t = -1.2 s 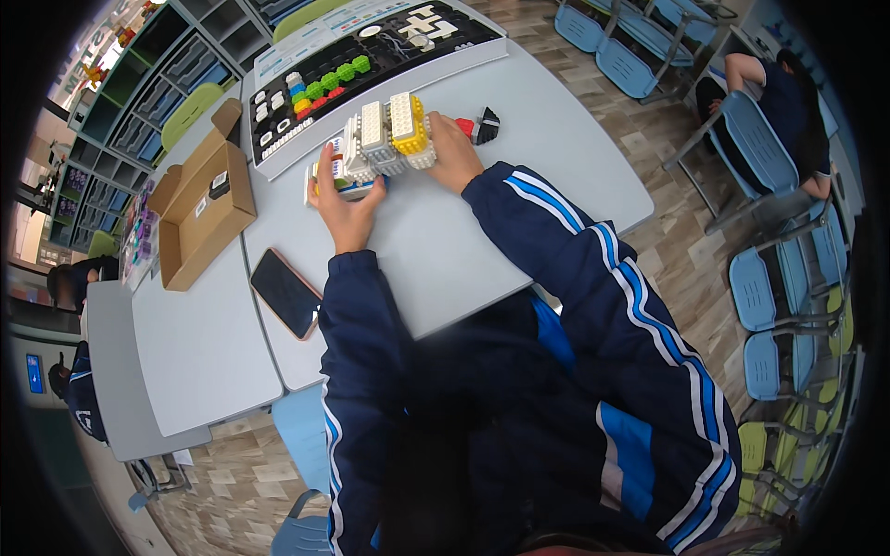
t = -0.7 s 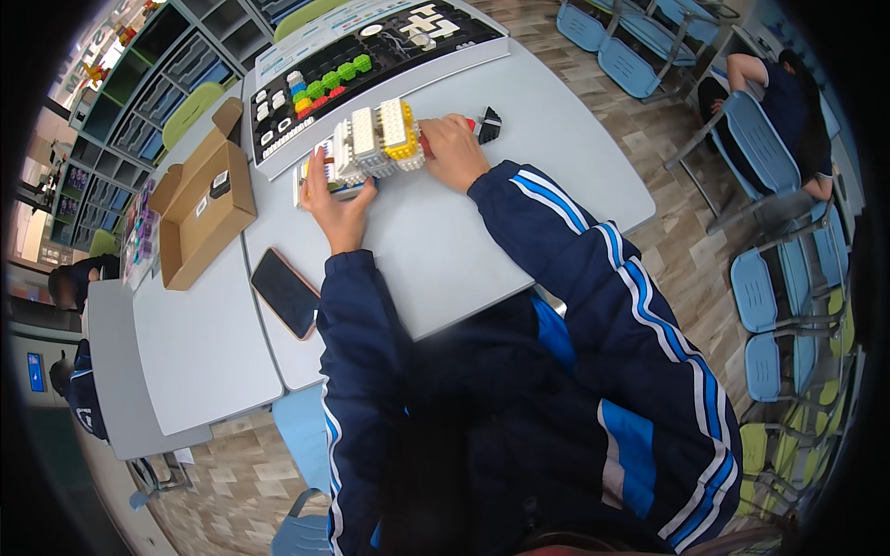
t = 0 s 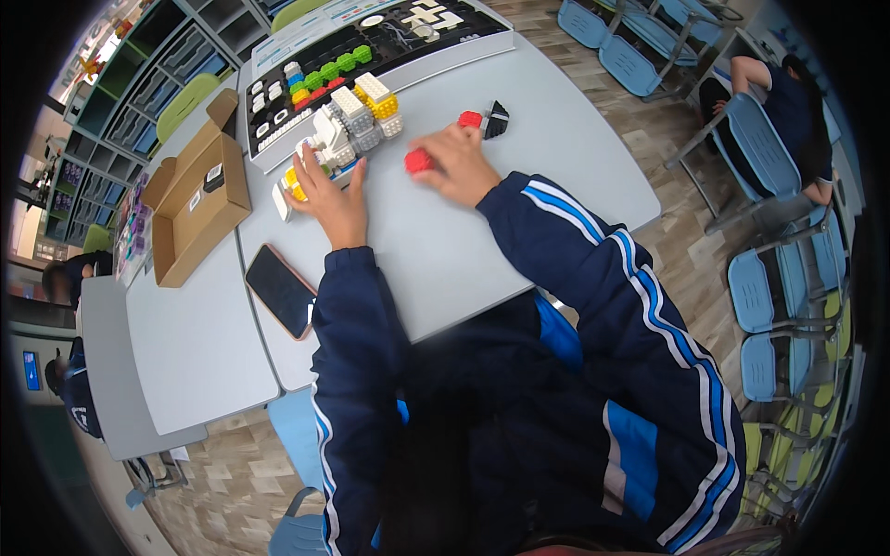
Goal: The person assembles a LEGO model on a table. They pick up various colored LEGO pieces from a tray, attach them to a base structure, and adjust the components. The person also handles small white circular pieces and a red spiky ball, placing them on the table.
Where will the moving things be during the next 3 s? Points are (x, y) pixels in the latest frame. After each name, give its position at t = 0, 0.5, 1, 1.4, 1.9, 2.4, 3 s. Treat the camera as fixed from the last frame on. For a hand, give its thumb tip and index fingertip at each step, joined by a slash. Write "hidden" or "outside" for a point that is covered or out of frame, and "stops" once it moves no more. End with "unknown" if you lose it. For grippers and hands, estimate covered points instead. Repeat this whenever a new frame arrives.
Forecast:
red studded ball block: (419, 163) (408, 191) (403, 193) (401, 214) (392, 203) (379, 202) (381, 206)
red studded ball block: (470, 122) (470, 125) (419, 188) (403, 188) stops
black and gray LEGO piece: (495, 120) (489, 125) (439, 178) (425, 198) (429, 195) (443, 144) (442, 153)
left hand: (363, 163)/(306, 148) (398, 198)/(360, 164) (425, 207)/(400, 171) (416, 216)/(402, 194) (410, 203)/(386, 184) (399, 205)/(374, 194) (293, 264)/(289, 255)
right hand: (418, 179)/(414, 147) (456, 149)/(465, 108) (427, 204)/(428, 171) (412, 232)/(412, 197) (413, 219)/(424, 192) (432, 173)/(439, 153) (426, 182)/(434, 160)

